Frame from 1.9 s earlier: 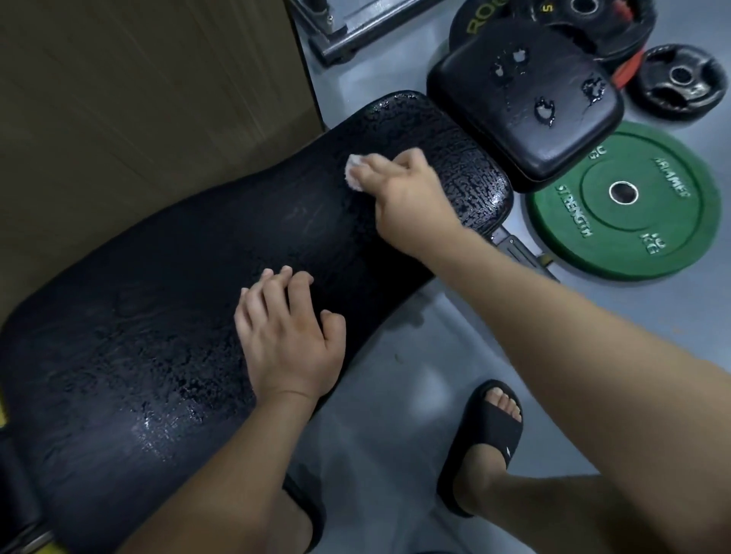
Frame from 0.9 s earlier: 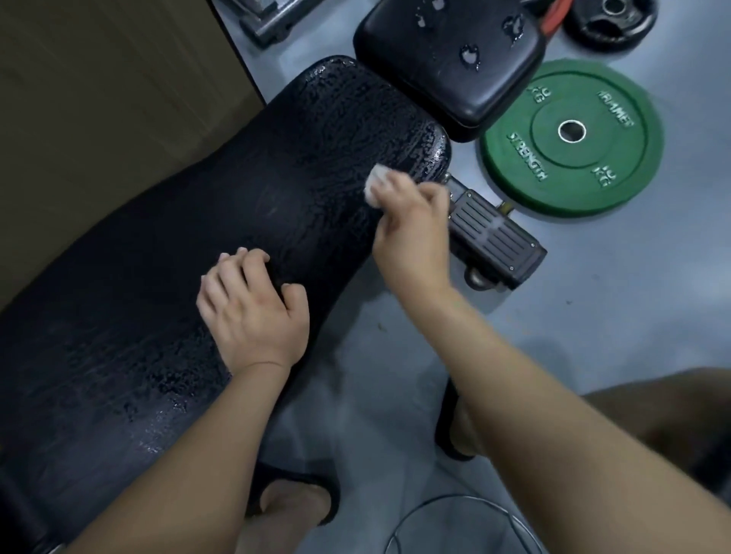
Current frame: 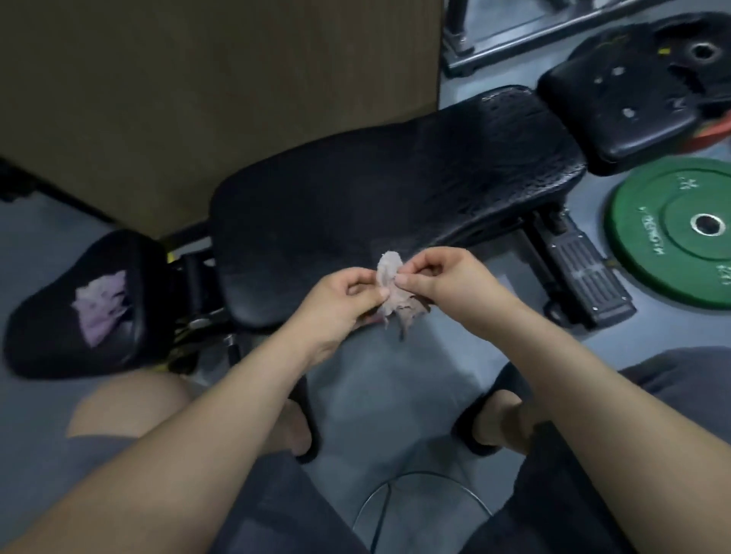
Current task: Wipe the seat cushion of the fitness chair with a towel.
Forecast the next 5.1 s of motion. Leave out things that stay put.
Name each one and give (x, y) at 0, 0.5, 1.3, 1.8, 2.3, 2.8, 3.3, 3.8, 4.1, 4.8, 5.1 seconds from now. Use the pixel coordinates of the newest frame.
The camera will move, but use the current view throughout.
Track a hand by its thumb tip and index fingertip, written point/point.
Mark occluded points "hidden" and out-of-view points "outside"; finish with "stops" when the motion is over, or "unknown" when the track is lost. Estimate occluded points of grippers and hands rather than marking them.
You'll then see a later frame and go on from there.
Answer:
small white towel: (396, 292) (303, 344) (199, 343) (216, 308) (215, 291) (200, 229) (200, 239) (209, 188) (202, 211) (262, 153) (252, 158)
left hand: (388, 290)/(392, 286) (262, 315)/(299, 328) (195, 349)/(195, 356) (219, 314)/(217, 294) (213, 306)/(215, 283) (203, 237)/(205, 227) (206, 248)/(202, 229) (207, 196)/(219, 191) (199, 210)/(210, 205) (262, 153)/(271, 158) (252, 158)/(262, 159)
right hand: (396, 280)/(403, 280) (306, 315)/(307, 312) (251, 298)/(253, 302) (268, 284)/(266, 266) (267, 284)/(266, 265) (269, 283)/(271, 263) (271, 283)/(270, 263) (275, 286)/(272, 265) stops

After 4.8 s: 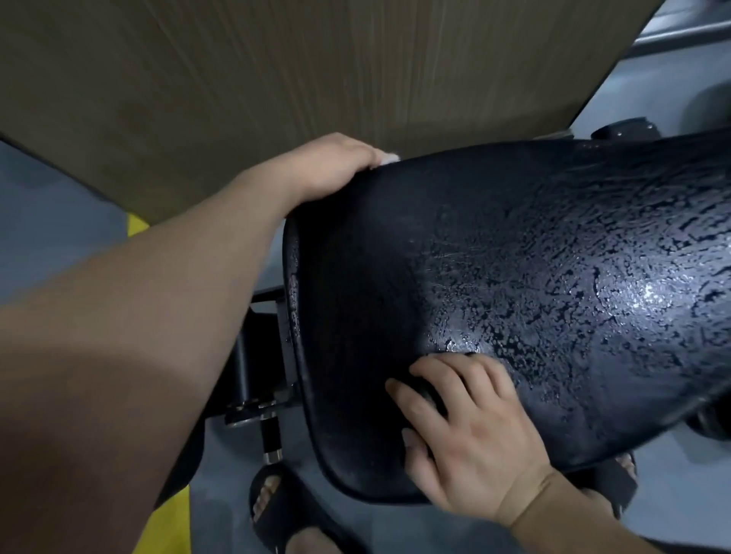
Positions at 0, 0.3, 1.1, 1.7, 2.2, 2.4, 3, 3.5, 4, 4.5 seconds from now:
small white towel: (389, 159) (369, 164) (281, 255) (288, 341) (290, 364) (307, 430) (338, 491) (338, 436) (467, 435) (589, 480)
left hand: (393, 159)/(398, 168) (370, 165)/(384, 168) (287, 294)/(292, 252) (304, 372)/(286, 319) (304, 399)/(290, 344) (317, 465)/(294, 408) (344, 495)/(351, 485) (353, 528)/(335, 441) (436, 503)/(459, 427) (584, 519)/(593, 508)
right hand: (411, 428)/(398, 377) (410, 426)/(399, 377) (412, 421)/(404, 375) (412, 419)/(403, 372) (412, 418)/(404, 371) (412, 419)/(402, 373) (416, 419)/(407, 377) (435, 423)/(412, 387) (652, 523)/(625, 512) outside/(647, 493)

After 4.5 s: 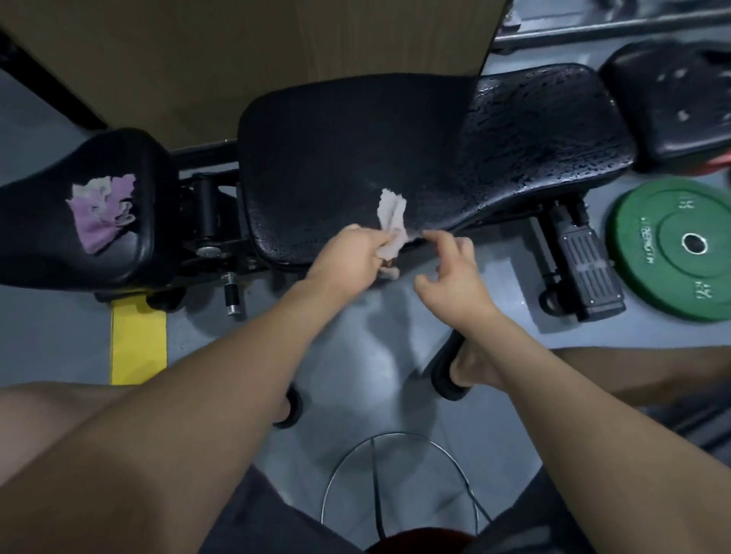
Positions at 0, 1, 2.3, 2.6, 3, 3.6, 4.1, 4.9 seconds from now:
small white towel: (391, 227) (373, 265) (331, 279) (324, 292) (317, 279) (286, 277) (362, 271) (460, 236)
left hand: (387, 246)/(396, 248) (297, 244)/(300, 204) (296, 241)/(301, 201) (297, 242)/(301, 201) (297, 243)/(301, 201) (298, 241)/(301, 200) (332, 229)/(335, 189) (420, 226)/(436, 173)
right hand: (419, 276)/(421, 236) (371, 269)/(375, 267) (329, 274)/(332, 274) (335, 300)/(331, 292) (323, 279)/(331, 271) (294, 282)/(288, 271) (366, 268)/(368, 271) (464, 232)/(476, 228)

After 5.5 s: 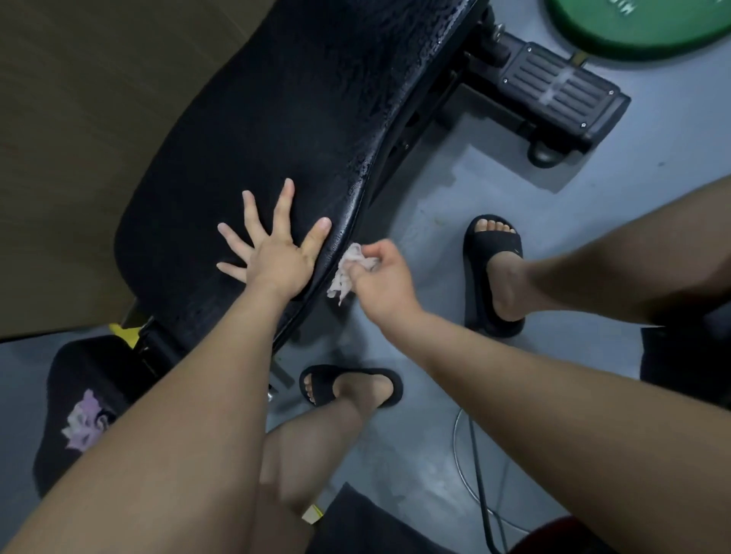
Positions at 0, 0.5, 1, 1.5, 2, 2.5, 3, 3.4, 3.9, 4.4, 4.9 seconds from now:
small white towel: (349, 270) (355, 247) (380, 188) (388, 179) (380, 178) (368, 197) (378, 172) (374, 179) (391, 157) (419, 120) (429, 110)
left hand: (329, 218)/(292, 182) (328, 217)/(287, 181) (329, 218)/(287, 181) (329, 218)/(285, 181) (329, 218)/(286, 181) (328, 217)/(284, 181) (328, 216)/(284, 180) (329, 217)/(284, 179) (357, 113)/(340, 78) (368, 96)/(356, 56) (367, 99)/(356, 56)
right hand: (350, 262)/(358, 258) (361, 229)/(365, 230) (382, 176)/(388, 175) (397, 182)/(399, 167) (389, 179)/(390, 169) (372, 189)/(374, 186) (388, 164)/(385, 162) (377, 177)/(375, 168) (399, 148)/(399, 145) (424, 116)/(427, 103) (437, 113)/(441, 95)

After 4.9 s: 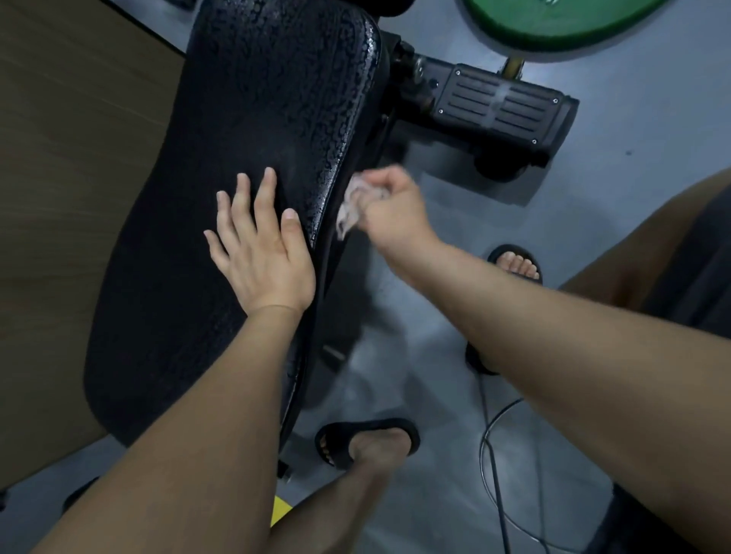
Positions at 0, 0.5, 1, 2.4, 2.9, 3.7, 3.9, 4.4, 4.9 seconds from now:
small white towel: (355, 201) (353, 182) (329, 219) (392, 38) (372, 152) (368, 155) (379, 127) (355, 183) (333, 279)
right hand: (366, 200)/(363, 184) (351, 176)/(363, 170) (329, 202)/(339, 206) (384, 23)/(377, 18) (375, 152)/(375, 144) (371, 157)/(374, 152) (386, 128)/(388, 120) (359, 180)/(362, 173) (342, 276)/(344, 274)

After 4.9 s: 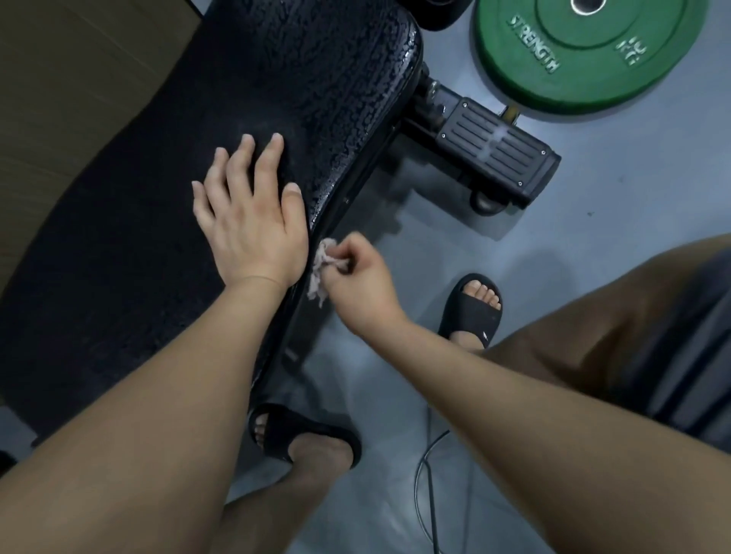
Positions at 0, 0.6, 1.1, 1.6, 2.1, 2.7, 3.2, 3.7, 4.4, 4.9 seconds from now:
small white towel: (324, 267) (309, 251) (9, 276) outside outside outside outside outside outside outside
left hand: (285, 186)/(269, 140) (240, 252)/(234, 211) (66, 363)/(40, 341) (82, 369)/(48, 344) (88, 367)/(52, 344) stops
right hand: (333, 267)/(339, 264) (313, 245)/(318, 248) (22, 273)/outside outside/(3, 262) outside outside outside outside outside outside

